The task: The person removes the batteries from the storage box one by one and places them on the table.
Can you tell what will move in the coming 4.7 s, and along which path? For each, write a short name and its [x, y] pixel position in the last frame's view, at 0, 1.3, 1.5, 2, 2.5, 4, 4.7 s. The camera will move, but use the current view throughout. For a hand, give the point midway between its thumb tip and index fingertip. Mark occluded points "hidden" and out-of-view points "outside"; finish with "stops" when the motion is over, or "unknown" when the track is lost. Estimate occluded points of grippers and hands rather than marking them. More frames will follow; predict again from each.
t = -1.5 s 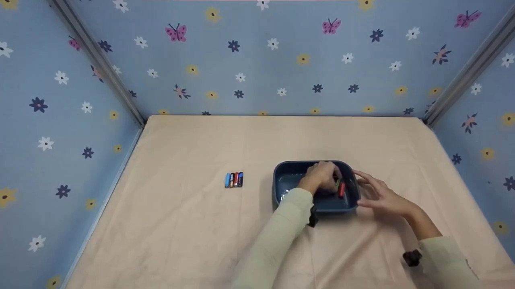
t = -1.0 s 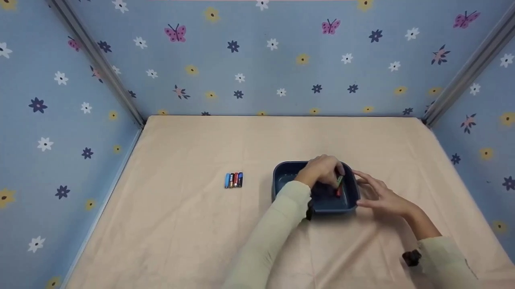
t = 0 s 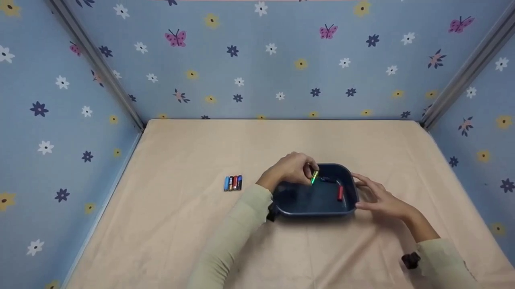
green and gold battery: [315, 177] [264, 183] [256, 183] [238, 178] [228, 173] [223, 184] [222, 184]
left hand: [308, 174] [257, 178] [249, 179] [232, 175] [221, 170] [217, 182] [218, 181]

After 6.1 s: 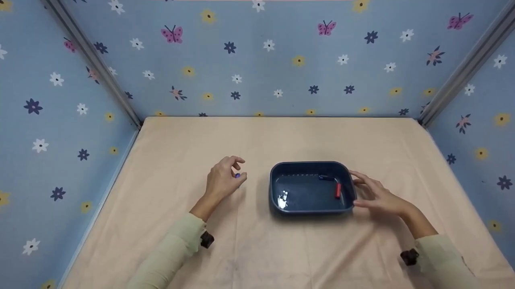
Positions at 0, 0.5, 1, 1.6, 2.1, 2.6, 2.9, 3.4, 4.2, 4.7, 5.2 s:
left hand: [238, 164] [256, 166] [277, 167] [296, 175] [306, 179] [317, 181] [320, 179] [327, 185] [332, 185] stops

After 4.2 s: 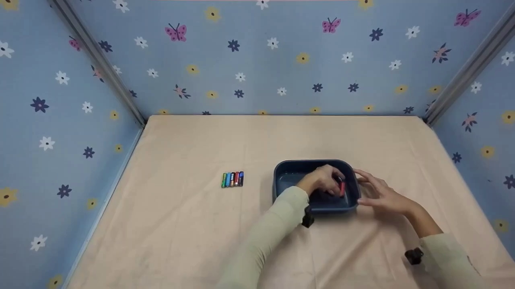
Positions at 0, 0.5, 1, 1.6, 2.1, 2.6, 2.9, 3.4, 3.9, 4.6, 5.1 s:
red battery: [343, 189] [343, 188] [343, 187] [339, 185] [332, 177] [323, 179] [315, 179] [302, 172] [285, 165] [261, 165] [240, 168]
left hand: [336, 184] [338, 185] [336, 184] [334, 182] [328, 175] [318, 176] [309, 176] [295, 169] [278, 162] [255, 163] [234, 166]

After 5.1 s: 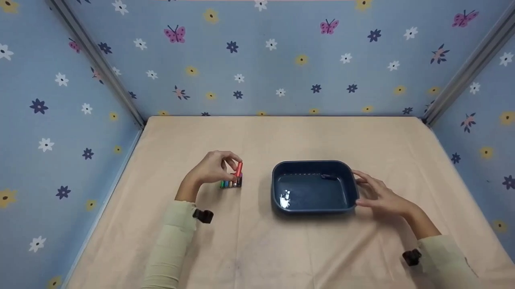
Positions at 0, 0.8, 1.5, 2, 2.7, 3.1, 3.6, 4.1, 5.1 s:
red battery: [239, 169] [222, 176] [219, 181] stops
left hand: [233, 167] [215, 173] [213, 179] [214, 178] [213, 166] [221, 159] [242, 157] [258, 159] [295, 165]

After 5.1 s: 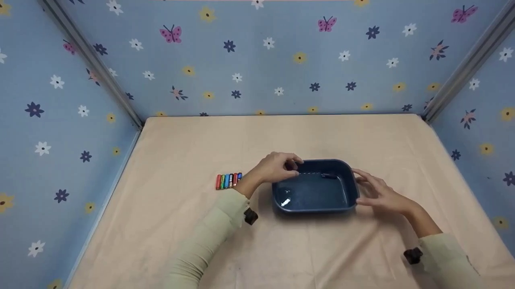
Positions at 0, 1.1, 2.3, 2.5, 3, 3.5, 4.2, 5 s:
blue and black battery: [329, 176] [329, 176] [330, 176] [331, 177] [335, 182] [336, 187] stops
left hand: [295, 165] [316, 174] [324, 176] [326, 176] [321, 181] [324, 180] [331, 183] [330, 186]

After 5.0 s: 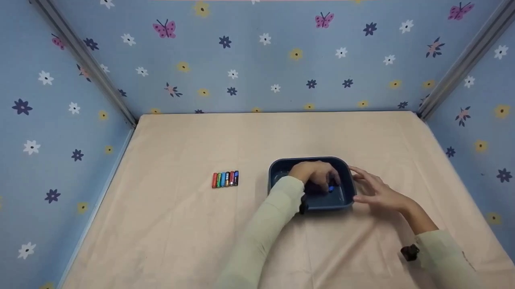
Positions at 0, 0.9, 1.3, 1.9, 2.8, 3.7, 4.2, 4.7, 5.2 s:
blue and black battery: [333, 187] [329, 185] [328, 185] [328, 185] [328, 178] [315, 175] [299, 169] [279, 161] [261, 162]
left hand: [327, 184] [322, 186] [324, 181] [323, 182] [322, 175] [309, 172] [293, 166] [274, 159] [256, 159]

